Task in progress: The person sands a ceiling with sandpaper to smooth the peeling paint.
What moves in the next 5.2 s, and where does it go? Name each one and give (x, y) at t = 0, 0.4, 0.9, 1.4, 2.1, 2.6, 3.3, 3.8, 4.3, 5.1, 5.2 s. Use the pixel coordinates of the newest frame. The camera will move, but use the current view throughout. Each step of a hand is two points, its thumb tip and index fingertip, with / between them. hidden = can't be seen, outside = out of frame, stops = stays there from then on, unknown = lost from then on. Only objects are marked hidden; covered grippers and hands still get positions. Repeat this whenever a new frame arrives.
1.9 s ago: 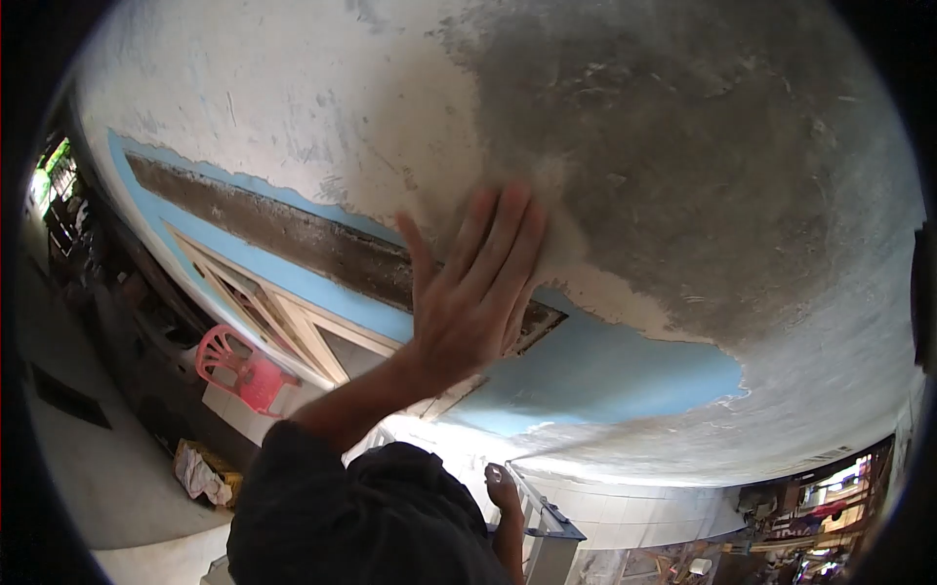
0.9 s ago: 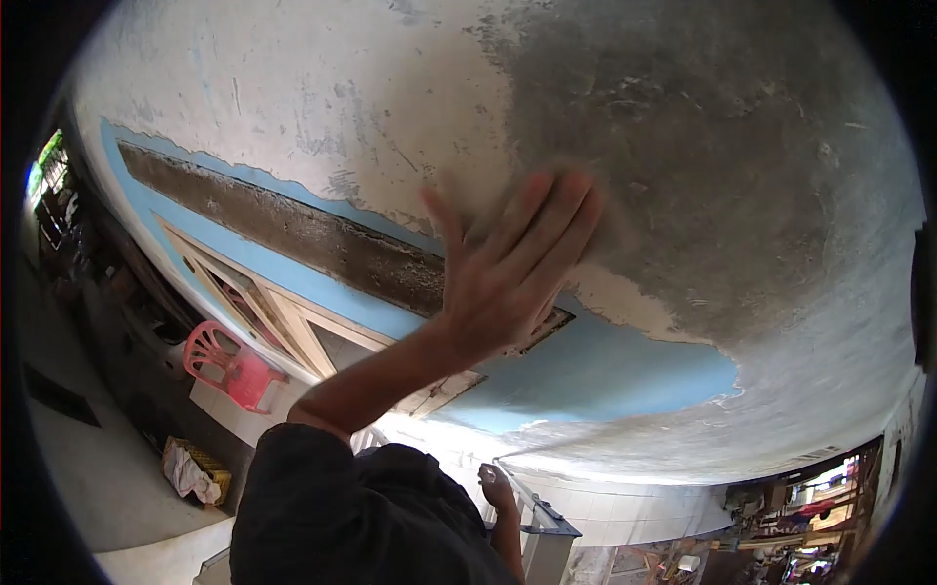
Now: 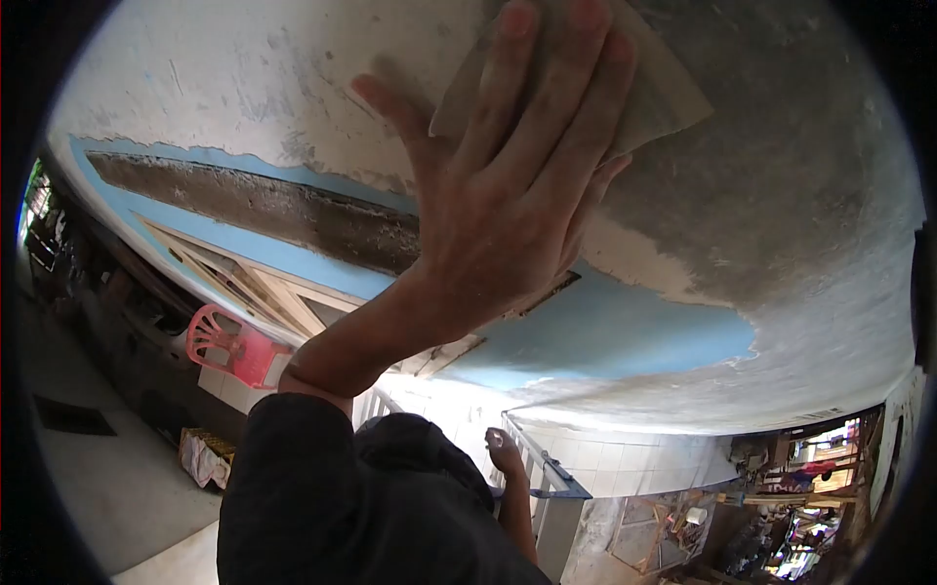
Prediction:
beige sandpaper sheet: (571, 80) (578, 72) (530, 131) (481, 161) (468, 53) (469, 149) (549, 135) (550, 211) (508, 191) (517, 133) (548, 39)
left hand: (602, 165)/(599, 72) (594, 154)/(605, 63) (543, 187)/(549, 102) (517, 196)/(508, 117) (501, 124)/(489, 28) (507, 192)/(482, 107) (574, 196)/(578, 114) (570, 260)/(581, 201) (520, 242)/(520, 179) (517, 197)/(517, 112) (545, 117)/(552, 20)

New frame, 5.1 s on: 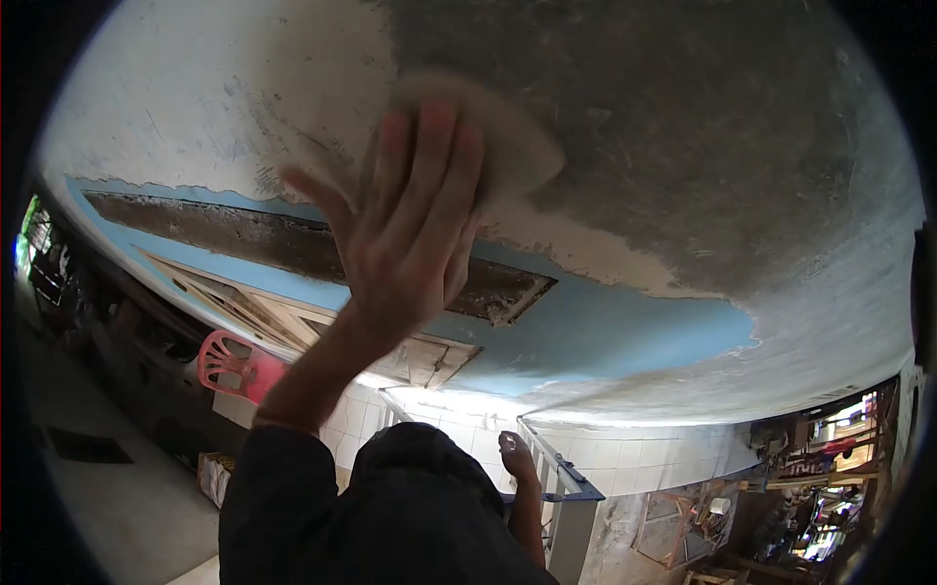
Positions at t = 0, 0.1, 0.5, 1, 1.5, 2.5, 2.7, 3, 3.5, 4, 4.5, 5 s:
beige sandpaper sheet: (463, 146) (470, 48) (505, 14) (541, 178) (460, 61) (437, 218) (504, 221) (503, 278) (562, 260) (503, 247) (457, 216) (465, 226)
left hand: (472, 209)/(459, 126) (479, 128)/(473, 27) (504, 92)/(521, 6) (535, 226)/(582, 181) (481, 145)/(499, 68) (436, 247)/(470, 214) (474, 260)/(515, 230) (468, 349)/(498, 334) (318, 231)/(285, 155) (304, 198)/(272, 113) (313, 199)/(270, 104) (322, 217)/(265, 112)
right hand: (502, 439)/(503, 435) (500, 440)/(501, 436) (501, 437)/(502, 433) (505, 435)/(506, 432) (503, 436)/(505, 432) (497, 436)/(501, 433) (492, 416)/(494, 406) (488, 390)/(491, 367) (549, 284)/(527, 245) (492, 274)/(476, 242) (449, 249)/(427, 206) (466, 248)/(447, 214)

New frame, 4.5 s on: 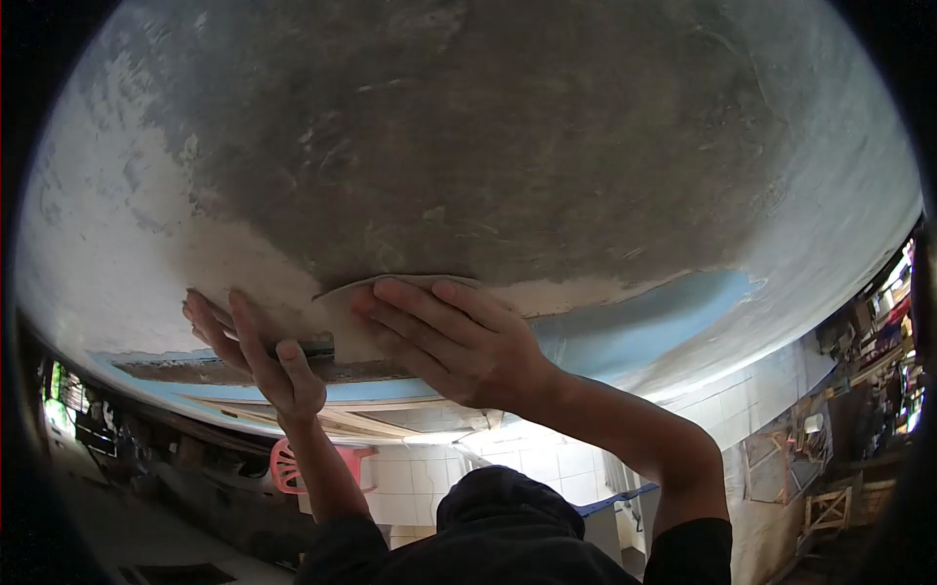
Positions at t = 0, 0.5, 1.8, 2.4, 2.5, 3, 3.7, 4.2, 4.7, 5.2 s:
beige sandpaper sheet: (398, 316) (407, 322) (496, 313) (389, 298) (434, 307) (455, 308) (482, 330) (462, 324) (407, 296) (506, 320)
left hand: (286, 349)/(224, 288) (299, 359)/(225, 295) (297, 336)/(217, 304) (303, 335)/(213, 303) stops
right hand: (405, 343)/(370, 320) (417, 338)/(388, 319) (492, 337)/(459, 319) (407, 334)/(351, 308) (449, 332)/(398, 312) (459, 336)/(407, 311) (480, 352)/(448, 331) (459, 350)/(419, 326) (395, 331)/(367, 310) (498, 340)/(468, 323)

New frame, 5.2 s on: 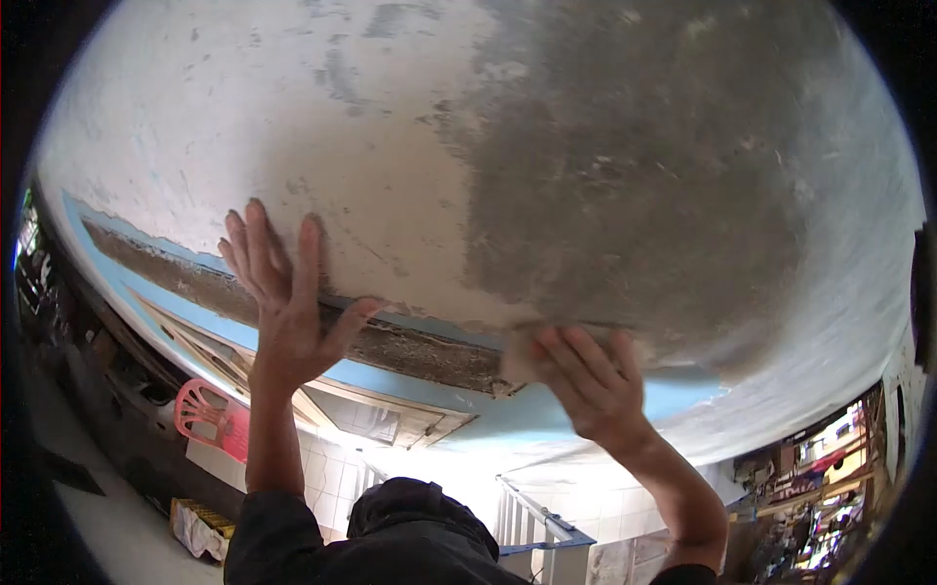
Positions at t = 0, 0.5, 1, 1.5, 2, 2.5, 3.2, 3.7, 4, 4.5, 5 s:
beige sandpaper sheet: (564, 354) (548, 346) (496, 325) (534, 347) (537, 348) (492, 315) (528, 335) (561, 341) (585, 315) (621, 358) (619, 347)
right hand: (546, 369)/(532, 346) (535, 364)/(527, 346) (485, 351)/(468, 319) (523, 368)/(519, 347) (515, 365)/(512, 337) (477, 344)/(476, 313) (519, 354)/(507, 329) (557, 358)/(550, 334) (563, 349)/(573, 322) (605, 368)/(604, 349) (604, 349)/(620, 322)

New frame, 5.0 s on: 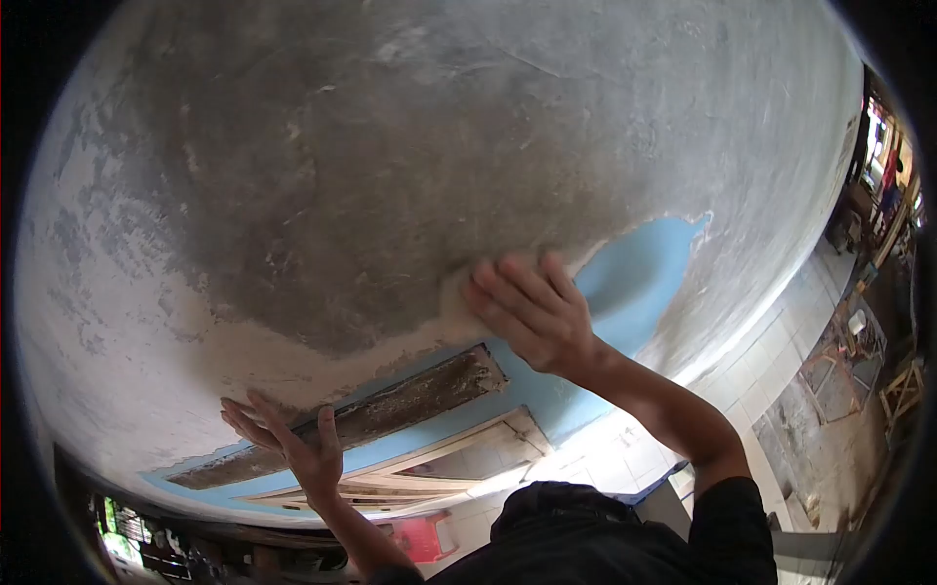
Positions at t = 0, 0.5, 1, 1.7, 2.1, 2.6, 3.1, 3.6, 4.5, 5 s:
beige sandpaper sheet: (498, 298) (516, 312) (527, 301) (455, 314) (285, 136) (233, 204) (205, 233) (252, 252) hidden (94, 104)
left hand: (326, 410)/(247, 394) (326, 400)/(243, 390) (326, 402)/(246, 390) (333, 400)/(244, 387) (336, 402)/(246, 388) (274, 423)/(177, 386) (203, 377)/(105, 307) (289, 323)/(231, 238) unknown
right hand: (493, 308)/(471, 283) (510, 335)/(503, 303) (527, 316)/(522, 279) (455, 324)/(427, 299) (311, 175)/(267, 141) (258, 251)/(198, 226) (249, 268)/(181, 250) (306, 284)/(254, 256) unknown

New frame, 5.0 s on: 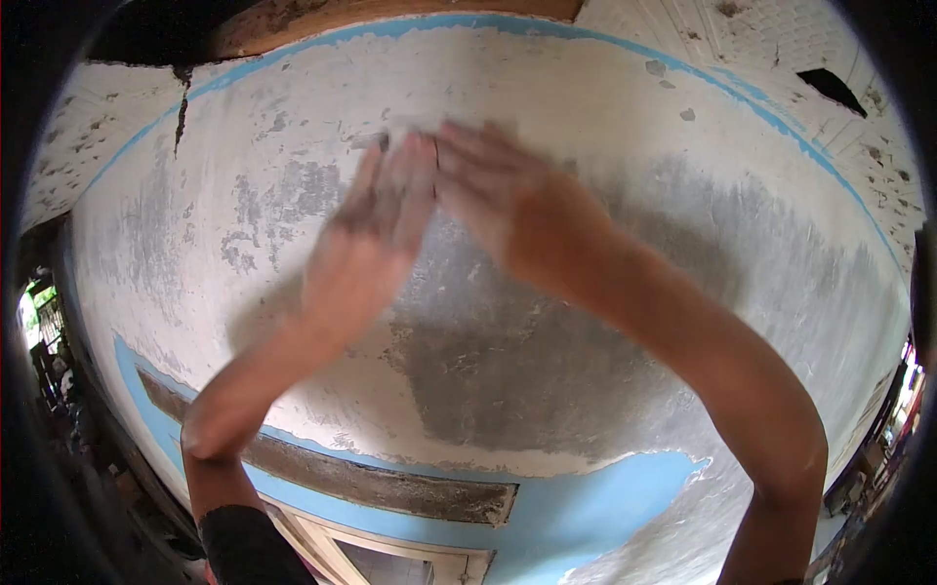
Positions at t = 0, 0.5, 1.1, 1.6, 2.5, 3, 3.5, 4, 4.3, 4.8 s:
beige sandpaper sheet: (451, 164) (448, 200) (448, 119) (453, 191) (450, 187) (449, 116) (459, 154) (476, 190) (482, 204) (477, 142)
left hand: (385, 203)/(414, 147) (400, 234)/(422, 177) (408, 158)/(428, 99) (405, 223)/(436, 163) (391, 220)/(427, 167) (394, 153)/(421, 109) (411, 199)/(425, 161) (424, 221)/(449, 181) (431, 243)/(456, 201) (430, 188)/(451, 149)
right hand: (468, 213)/(445, 183) (479, 234)/(449, 203) (478, 157)/(450, 131) (481, 230)/(456, 189) (485, 231)/(459, 184) (477, 163)/(450, 116) (485, 199)/(456, 160) (504, 234)/(471, 197) (505, 249)/(480, 210) (502, 192)/(470, 146)

